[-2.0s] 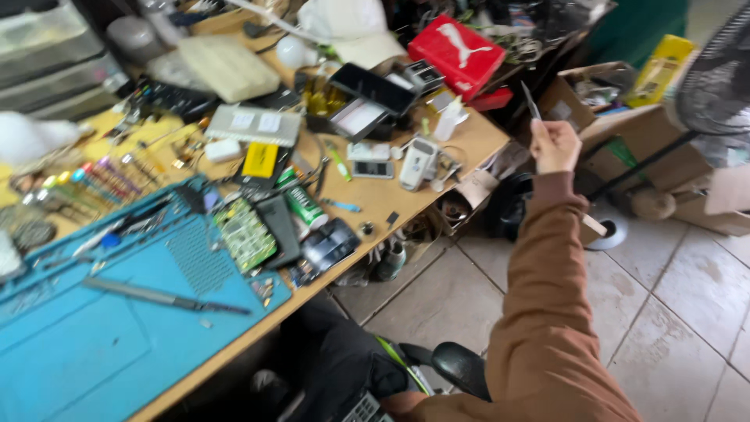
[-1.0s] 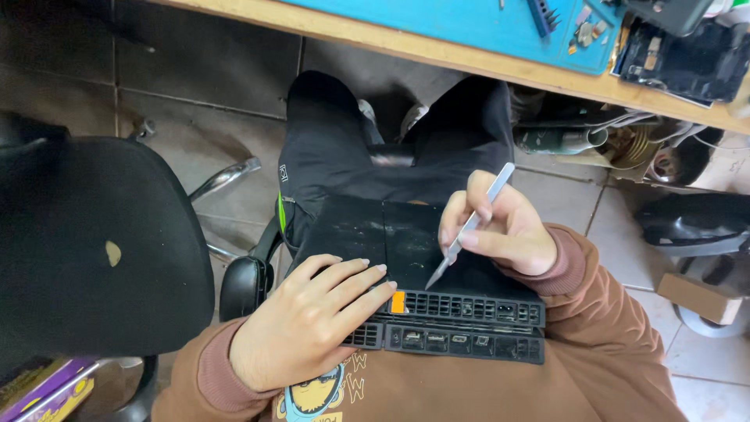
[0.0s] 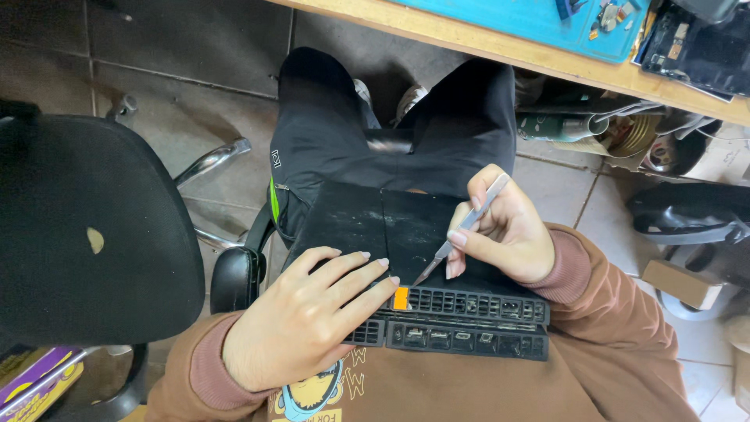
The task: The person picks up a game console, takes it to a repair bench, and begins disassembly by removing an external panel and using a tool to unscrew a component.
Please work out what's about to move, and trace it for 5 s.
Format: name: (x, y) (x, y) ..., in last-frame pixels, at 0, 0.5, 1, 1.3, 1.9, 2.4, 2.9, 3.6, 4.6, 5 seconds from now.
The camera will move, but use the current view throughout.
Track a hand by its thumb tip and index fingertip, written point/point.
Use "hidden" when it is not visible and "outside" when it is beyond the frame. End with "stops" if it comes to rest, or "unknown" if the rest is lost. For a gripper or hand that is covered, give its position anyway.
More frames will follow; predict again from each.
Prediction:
metal scalpel: (462, 230) (459, 230) (462, 231) (462, 234) (462, 234) (451, 235) (466, 254) (477, 236) (474, 234) (472, 217)
small orange sticker: (401, 298) (401, 298) (401, 298) (401, 298) (401, 298) (401, 298) (398, 302) hidden hidden (351, 279)
left hand: (350, 355)/(395, 289) (348, 347)/(395, 290) (353, 337)/(394, 291) (351, 342)/(395, 291) (351, 347)/(395, 291) (350, 354)/(393, 291) (404, 316)/(400, 293) (398, 286)/(390, 304) (397, 333)/(389, 332) (345, 275)/(343, 276)
right hand: (453, 244)/(481, 216) (451, 243)/(476, 216) (454, 244)/(481, 218) (454, 246)/(482, 221) (455, 250)/(484, 223) (446, 249)/(467, 222) (461, 266)/(486, 250) (472, 243)/(503, 230) (467, 241)/(496, 228) (470, 227)/(500, 212)

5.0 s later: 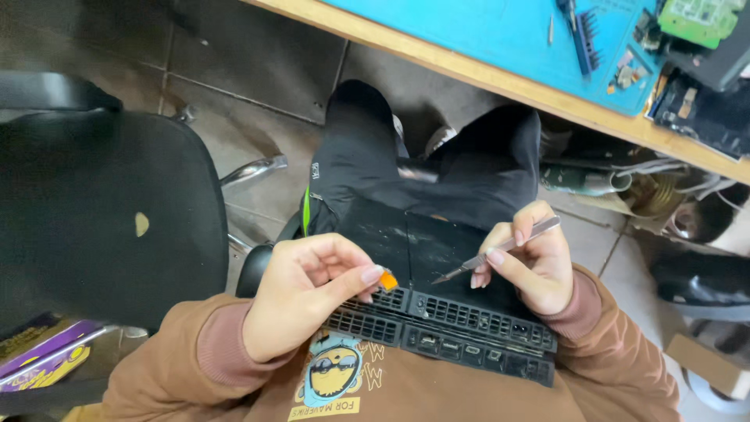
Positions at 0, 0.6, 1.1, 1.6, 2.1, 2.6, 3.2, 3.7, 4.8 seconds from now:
black game console: (424, 291) (424, 291) (424, 291) (441, 290) (442, 287) (439, 285) (442, 284) (433, 286) (438, 296)
metal scalpel: (497, 250) (512, 252) (511, 254) (506, 263) (528, 251) (528, 245) (512, 266) (523, 247) (531, 251)
small orange sticker: (388, 280) outside outside stops
left hand: (380, 279)/(377, 281) outside outside (412, 290)/(407, 287) (435, 306)/(414, 325) (435, 333)/(400, 351) (433, 310)/(414, 316) (436, 333)/(421, 318) (349, 163)/(364, 175)
right hand: (494, 258)/(523, 248) (513, 248)/(537, 236) (517, 254)/(539, 248) (509, 276)/(515, 268) (520, 265)/(543, 251) (523, 259)/(546, 243) (504, 281)/(530, 263) (518, 261)/(545, 239) (537, 260)/(560, 238)

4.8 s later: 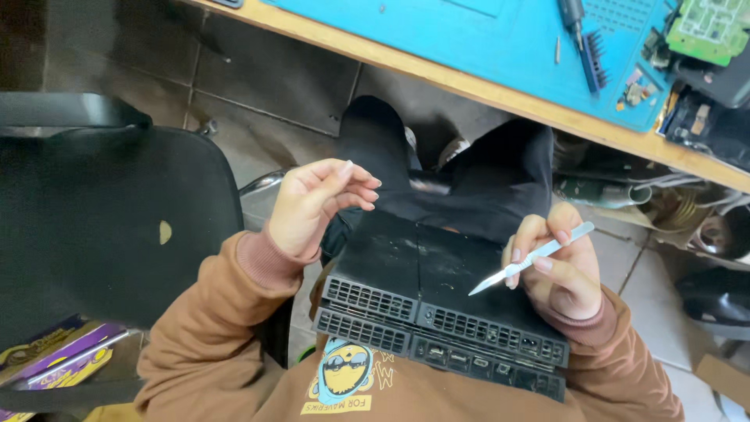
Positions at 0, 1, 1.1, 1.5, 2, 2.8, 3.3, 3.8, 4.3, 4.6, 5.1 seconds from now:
black game console: (441, 302) (462, 298) (455, 292) (450, 285) (448, 297) (433, 284) (429, 285) (429, 285) (428, 285) (426, 290) (425, 295)
metal scalpel: (531, 259) (569, 72) (534, 11) (491, 1) stops
dark grey electric screwdriver: (572, 16) (572, 16) (572, 16) outside outside (547, 247) (523, 253) (499, 263) (498, 269) (498, 282) (499, 325)
left hand: (351, 172)/(367, 183) (394, 327)/(425, 291) (392, 319)/(422, 287) (387, 310)/(419, 277) (386, 329)/(414, 288) (394, 318)/(416, 275) (393, 319)/(419, 275) (393, 320)/(421, 276) (393, 323)/(421, 277) (390, 340)/(419, 282) (414, 320)/(418, 308)
right hand: (540, 267)/(563, 245) (546, 76)/(553, 39) (520, 32)/(522, 3) outside outside (480, 277)/(500, 255) (468, 283)/(483, 265) (457, 291)/(464, 282) (455, 295)/(459, 283) (452, 306)/(459, 296) (444, 340)/(455, 329)

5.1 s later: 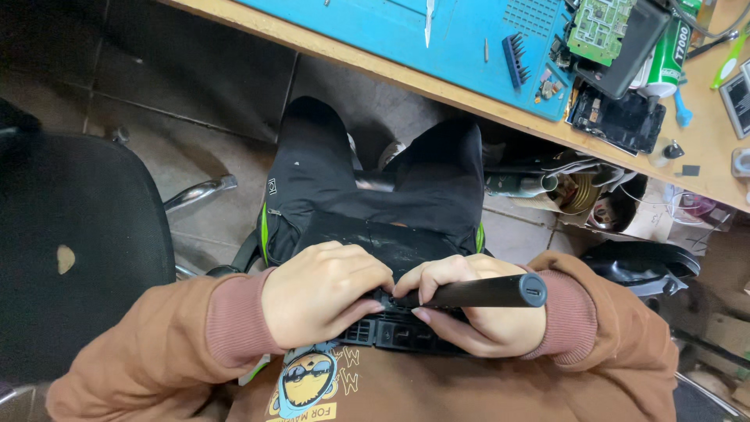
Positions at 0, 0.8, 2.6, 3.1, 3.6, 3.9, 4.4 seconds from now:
black game console: (393, 284) (388, 281) (397, 247) stops
dark grey electric screwdriver: (475, 293) (544, 291) (552, 261) (522, 263) hidden hidden hidden
left hand: (385, 309)/(386, 298) (401, 295)/(382, 305) unknown
right hand: (420, 320)/(429, 309) (469, 313)/(488, 297) (491, 275)/(509, 265) outside outside outside outside

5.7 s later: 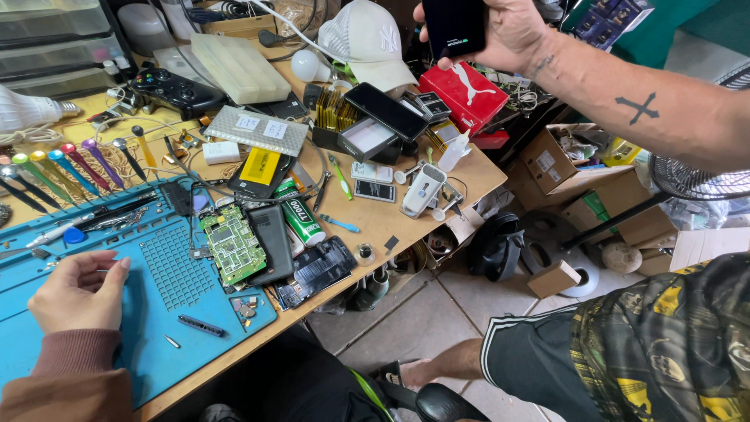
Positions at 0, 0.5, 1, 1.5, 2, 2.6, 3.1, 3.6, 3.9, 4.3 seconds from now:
left hand: (123, 265)/(113, 264) (124, 264)/(115, 264) (125, 265)/(116, 264) (126, 268)/(118, 265) (116, 259)/(116, 252) (134, 247)/(131, 237) (141, 233)/(134, 226) (150, 235)/(151, 221) (152, 236)/(153, 223) (155, 231)/(153, 222)
right hand: outside/(422, 4) outside outside (469, 40)/outside outside outside outside stops

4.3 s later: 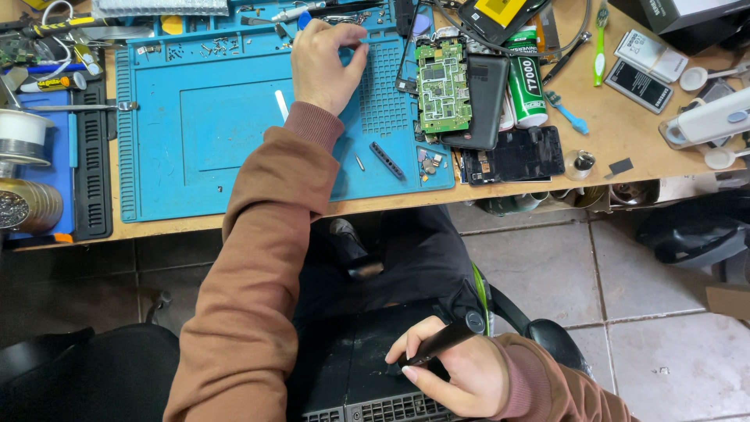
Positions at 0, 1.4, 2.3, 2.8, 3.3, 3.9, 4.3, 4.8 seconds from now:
black game console: (366, 370) (366, 370) (366, 370) (368, 408) (369, 398) (366, 414) (362, 410) (382, 358)
dark grey electric screwdriver: (439, 341) (460, 300) (318, 110) hidden hidden hidden hidden hidden
left hand: (367, 45)/(368, 33) (322, 125)/(307, 121) (278, 402)/(292, 370) outside outside/(299, 421) outside outside/(256, 418) (305, 402)/(287, 352)
right hand: (414, 374)/(414, 358) (427, 336)/(429, 311) (325, 149)/(331, 110) unknown

